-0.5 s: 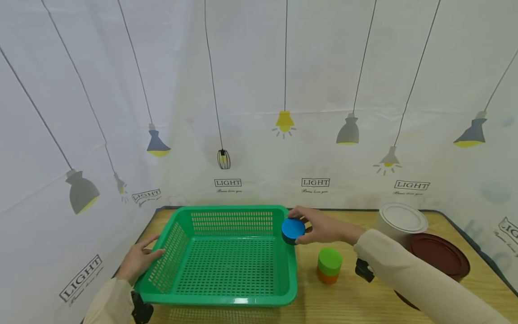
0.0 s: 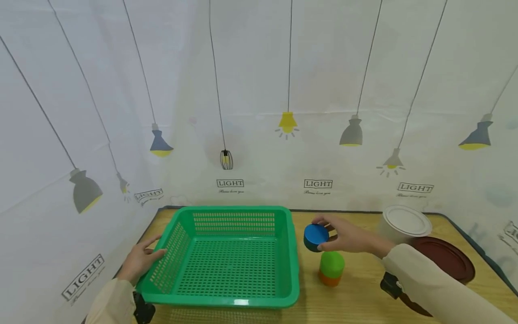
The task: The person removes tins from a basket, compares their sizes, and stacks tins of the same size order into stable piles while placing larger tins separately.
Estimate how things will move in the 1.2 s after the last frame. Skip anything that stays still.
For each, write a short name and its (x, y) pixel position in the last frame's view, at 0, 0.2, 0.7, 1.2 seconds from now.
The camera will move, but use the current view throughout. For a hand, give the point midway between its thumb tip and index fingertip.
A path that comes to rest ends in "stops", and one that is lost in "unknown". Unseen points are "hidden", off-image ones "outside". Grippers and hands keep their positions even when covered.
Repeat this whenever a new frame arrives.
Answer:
small blue round tin: (316, 238) (322, 241) (329, 250) hidden
right hand: (311, 231) (318, 235) (325, 241) unknown

